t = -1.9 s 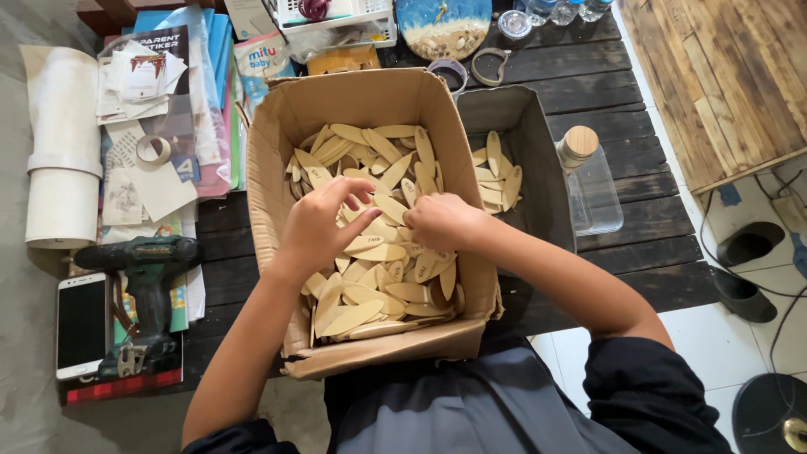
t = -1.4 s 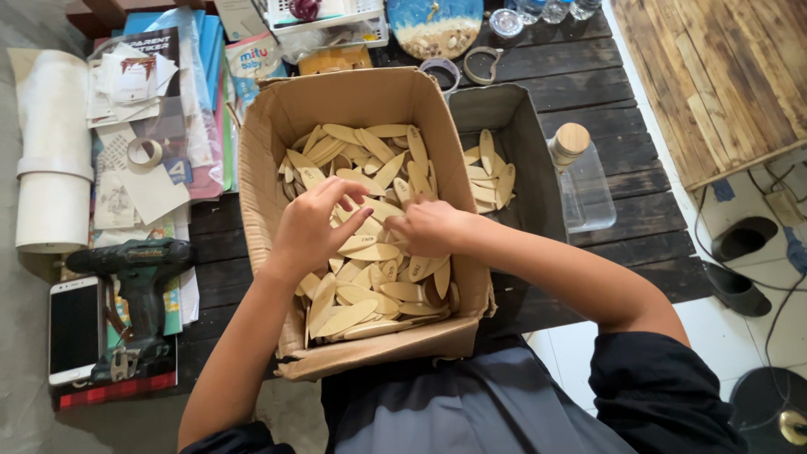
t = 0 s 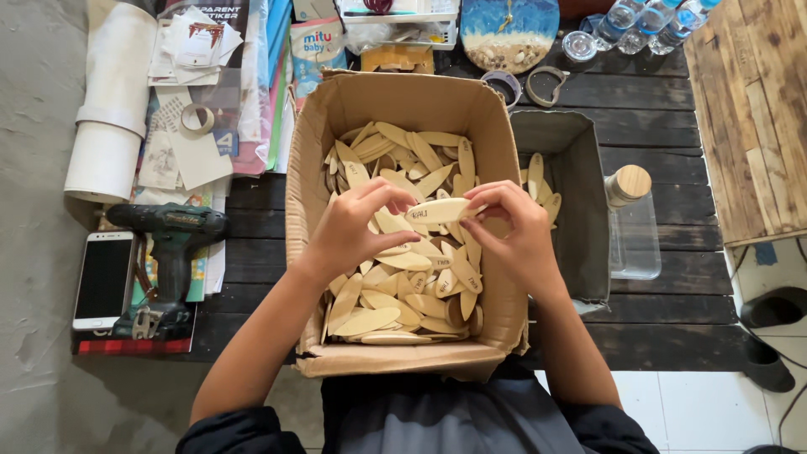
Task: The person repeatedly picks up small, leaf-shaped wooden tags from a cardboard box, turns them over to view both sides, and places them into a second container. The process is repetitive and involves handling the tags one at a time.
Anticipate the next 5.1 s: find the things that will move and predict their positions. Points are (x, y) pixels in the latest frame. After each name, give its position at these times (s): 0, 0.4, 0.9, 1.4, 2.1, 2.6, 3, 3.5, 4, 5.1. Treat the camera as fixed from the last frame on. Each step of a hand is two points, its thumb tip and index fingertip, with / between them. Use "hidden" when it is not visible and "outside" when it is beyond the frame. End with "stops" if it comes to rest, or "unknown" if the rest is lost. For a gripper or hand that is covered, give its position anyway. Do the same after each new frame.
left hand: (421, 235)/(412, 206) (418, 228)/(412, 210) (417, 223)/(411, 208) (412, 218)/(406, 202) (410, 209)/(415, 194) (412, 216)/(413, 195) (408, 207)/(408, 194) (405, 200)/(413, 191) (411, 212)/(417, 193) (406, 207)/(413, 200)
right hand: (461, 217)/(470, 208) (459, 223)/(464, 208) (465, 216)/(470, 195) (464, 215)/(466, 199) (483, 202)/(474, 195) (470, 211)/(472, 194) (466, 212)/(464, 198) (469, 207)/(464, 199) (459, 218)/(460, 196) (430, 246)/(419, 227)

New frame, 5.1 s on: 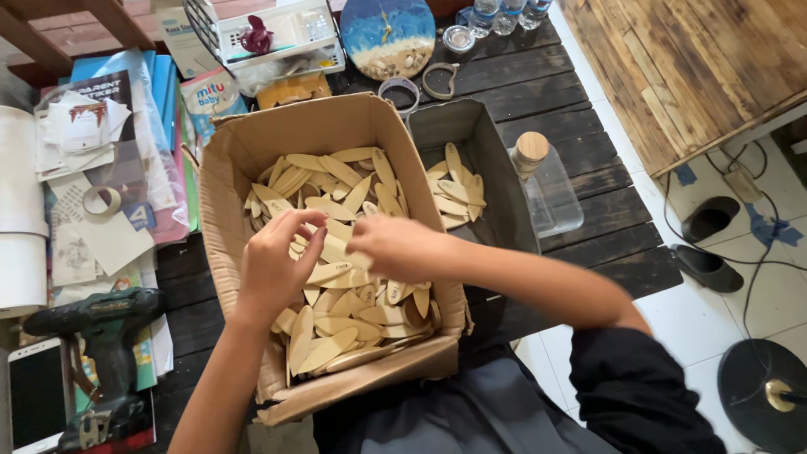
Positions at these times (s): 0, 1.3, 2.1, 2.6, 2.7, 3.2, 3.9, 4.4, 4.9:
left hand: (324, 232)/(327, 223) (313, 224)/(318, 217) (317, 225)/(305, 205) (314, 232)/(303, 220) (316, 233)/(303, 221) (316, 232)/(306, 222) (315, 230)/(306, 219) (314, 225)/(305, 214) (321, 231)/(321, 223)
right hand: (364, 260)/(347, 246) (359, 219)/(360, 224) (361, 206)/(360, 182) (366, 214)/(370, 190) (366, 215)/(370, 191) (366, 220)/(367, 198) (365, 218)/(366, 201) (373, 204)/(369, 198) (375, 203)/(370, 200)

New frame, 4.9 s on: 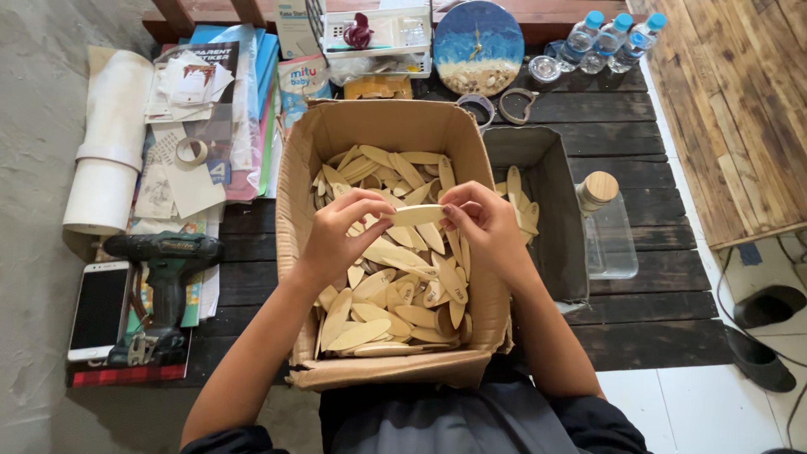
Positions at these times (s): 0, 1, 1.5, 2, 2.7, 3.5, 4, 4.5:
leaf-shaped wooden tag with lettering: (417, 214) (415, 210) (416, 211) (414, 219) (509, 186) hidden hidden hidden
left hand: (391, 221)/(395, 213) (392, 220)/(396, 209) (391, 218)/(394, 213) (398, 231)/(396, 210) (403, 228)/(402, 199) (396, 220)/(398, 214) (392, 221)/(397, 216) (390, 225)/(393, 195)
right hand: (446, 206)/(441, 203) (436, 218)/(438, 200) (438, 214)/(437, 201) (445, 208)/(440, 200) (506, 206)/(519, 182) (432, 232)/(431, 216) (419, 235)/(428, 233) (433, 231)/(427, 211)

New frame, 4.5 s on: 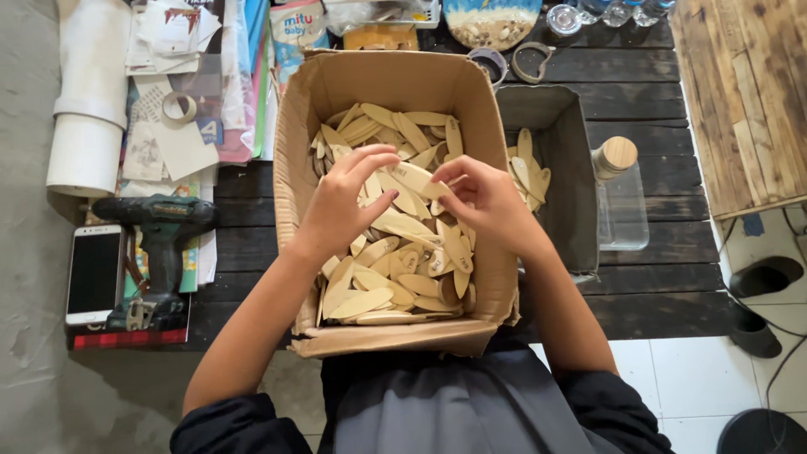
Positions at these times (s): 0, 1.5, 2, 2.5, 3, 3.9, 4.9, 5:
left hand: (394, 190)/(398, 157) (398, 193)/(396, 177) (394, 185)/(396, 184) (393, 183)/(395, 182) (396, 182)/(402, 170) (397, 193)/(398, 173) (399, 194)/(409, 171) (399, 193)/(408, 170)
right hand: (440, 197)/(434, 176) (442, 194)/(441, 173) (449, 187)/(441, 179) (453, 182)/(447, 165) (448, 192)/(446, 160) (442, 194)/(443, 172) (449, 184)/(439, 170) (449, 186)/(439, 168)

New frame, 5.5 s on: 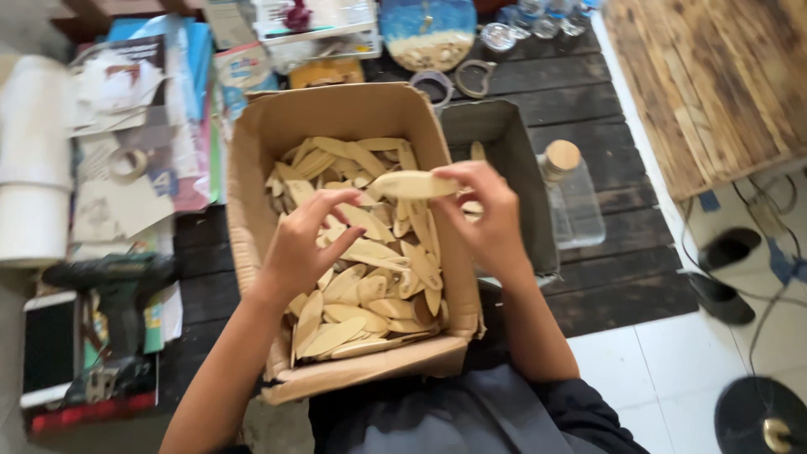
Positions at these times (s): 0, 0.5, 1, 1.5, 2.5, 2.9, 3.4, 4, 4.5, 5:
leaf-shaped wooden tag with lettering: (414, 185) (473, 186) hidden hidden hidden hidden hidden hidden hidden hidden
left hand: (364, 229)/(360, 192) (364, 228)/(364, 207) (352, 224)/(353, 206) (349, 224)/(352, 208) (355, 223)/(350, 204) (444, 343)/(415, 350) (498, 453)/outside (479, 446)/(507, 444) (468, 435)/(501, 431) (472, 429)/(508, 425)
right hand: (431, 201)/(430, 173) (484, 194)/(511, 158) (383, 215)/(377, 195) (387, 238)/(389, 237) (395, 220)/(399, 207) (393, 217)/(395, 206) (392, 219)/(394, 211) (391, 217)/(395, 209) (395, 213)/(400, 210) (405, 201)/(401, 201)

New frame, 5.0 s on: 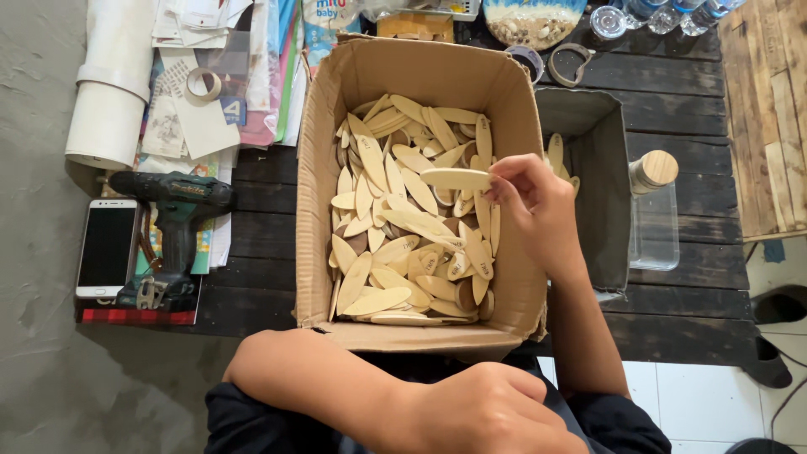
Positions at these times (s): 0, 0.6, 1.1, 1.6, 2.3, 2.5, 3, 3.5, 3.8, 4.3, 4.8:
leaf-shaped wooden tag with lettering: (458, 179) (459, 177) (463, 181) (463, 178) (464, 176) (464, 174) (464, 175) (467, 176) (468, 184) (584, 143) (584, 192)
left hand: (550, 440)/(581, 443) (557, 453)/(549, 452) (492, 287)/(478, 294) (439, 191)/(434, 169) (431, 181)/(433, 166) (428, 177)/(434, 171) (430, 174)/(444, 158) (434, 182)/(444, 161) (438, 188)/(445, 169) (439, 191)/(448, 163) (437, 191)/(446, 175)
right hand: (496, 179)/(493, 180) (498, 175)/(496, 175) (503, 181)/(498, 173) (506, 177)/(503, 169) (493, 185)/(493, 168) (493, 183)/(493, 170) (501, 177)/(497, 163) (492, 183)/(496, 164) (481, 195)/(485, 163) (579, 165)/(598, 157) (577, 205)/(599, 204)

